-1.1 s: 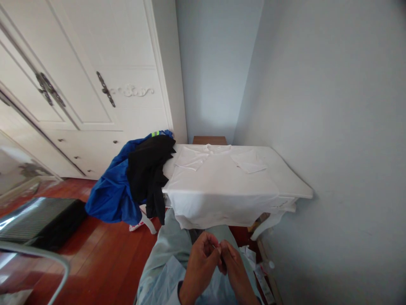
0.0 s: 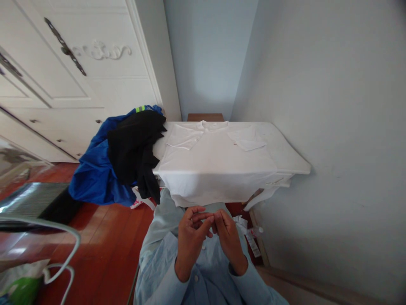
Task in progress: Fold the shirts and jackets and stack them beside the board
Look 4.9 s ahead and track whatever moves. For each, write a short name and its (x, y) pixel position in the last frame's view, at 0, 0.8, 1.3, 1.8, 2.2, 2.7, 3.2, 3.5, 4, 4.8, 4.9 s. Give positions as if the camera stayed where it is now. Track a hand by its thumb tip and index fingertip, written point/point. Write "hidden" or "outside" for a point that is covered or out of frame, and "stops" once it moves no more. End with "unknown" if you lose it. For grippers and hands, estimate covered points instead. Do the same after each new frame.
white T-shirt: (213, 162) (213, 162) (213, 162) (215, 162) (215, 164) (214, 166) (214, 167) (214, 167) (215, 168) (217, 175) (217, 178)
left hand: (215, 216)/(204, 211) (213, 216)/(210, 217) (170, 197)/(168, 193) (180, 195)/(175, 193) (172, 206)/(171, 199) (181, 215)/(180, 208) (174, 219)/(177, 214) (173, 216)/(176, 212) (167, 220)/(172, 209) (174, 213)/(178, 209) (175, 215)/(178, 210)
right hand: (216, 211)/(214, 227) (225, 216)/(226, 229) (248, 206)/(249, 210) (242, 198)/(243, 200) (244, 202)/(244, 205) (238, 204)/(239, 204) (240, 200)/(239, 199) (239, 202)/(239, 202) (236, 198)/(236, 197) (259, 215)/(256, 208) (260, 217)/(258, 210)

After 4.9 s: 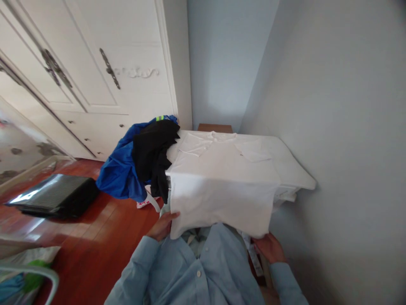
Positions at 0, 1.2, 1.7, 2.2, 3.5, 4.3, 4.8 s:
white T-shirt: (222, 182) (220, 186) (224, 178) (226, 160) (221, 159) (221, 157) (220, 152)
right hand: (262, 227)/(260, 220) (271, 223)/(272, 213) (335, 213)/(320, 199) (307, 153)/(305, 154) (255, 130)/(257, 135) (255, 130)/(256, 132) (262, 142)/(264, 141)

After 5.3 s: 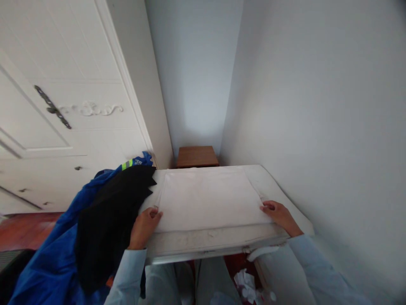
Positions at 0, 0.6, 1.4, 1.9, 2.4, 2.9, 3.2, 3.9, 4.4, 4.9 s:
white T-shirt: (208, 197) (211, 196) (210, 197) (210, 197) (210, 197) (210, 197) (210, 197) (210, 199) (210, 197) (217, 198)
left hand: (160, 212)/(159, 215) (154, 212)/(155, 213) (163, 195)/(157, 190) (184, 190)/(177, 182) (184, 191)/(178, 182) (180, 190)/(178, 183) (178, 191)/(173, 183) (179, 191)/(174, 182) (179, 190)/(174, 182) (189, 199)/(181, 189)
right hand: (261, 206)/(262, 207) (265, 204)/(265, 205) (259, 192)/(258, 190) (232, 189)/(231, 181) (235, 190)/(236, 180) (236, 190)/(236, 180) (236, 190)/(237, 181) (243, 189)/(242, 179) (242, 188)/(242, 180) (245, 190)/(245, 181)

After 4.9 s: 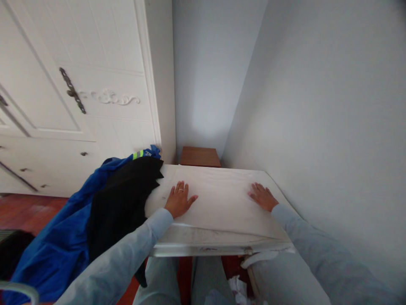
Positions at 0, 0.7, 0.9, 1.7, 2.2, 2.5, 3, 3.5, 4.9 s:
white T-shirt: (221, 197) (228, 202) (238, 207) (240, 211) (244, 215) (252, 213) (253, 211) (254, 213) (257, 210)
left hand: (194, 195)/(186, 185) (197, 191)/(192, 182) (210, 182)/(208, 175) (227, 188)/(219, 179) (239, 187)/(236, 179) (248, 185)/(244, 178) (247, 183)/(244, 176) (246, 181)/(243, 175) (241, 200)/(238, 188)
right hand: (249, 193)/(248, 185) (258, 199)/(258, 191) unknown

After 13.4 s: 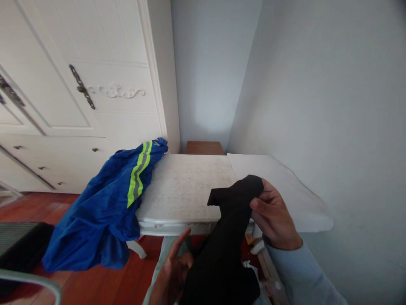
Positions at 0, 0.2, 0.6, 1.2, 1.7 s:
black garment: (225, 246) (230, 243) (251, 217) (224, 215) (206, 256)
left hand: (175, 248)/(186, 227) (206, 251)/(199, 220) (215, 240)/(213, 220) (144, 203)/(145, 199) (153, 206)/(162, 203)
right hand: (249, 199)/(246, 188) (254, 194)/(252, 178) (303, 151)/(308, 141) (307, 130)/(336, 126) (285, 243)/(269, 217)

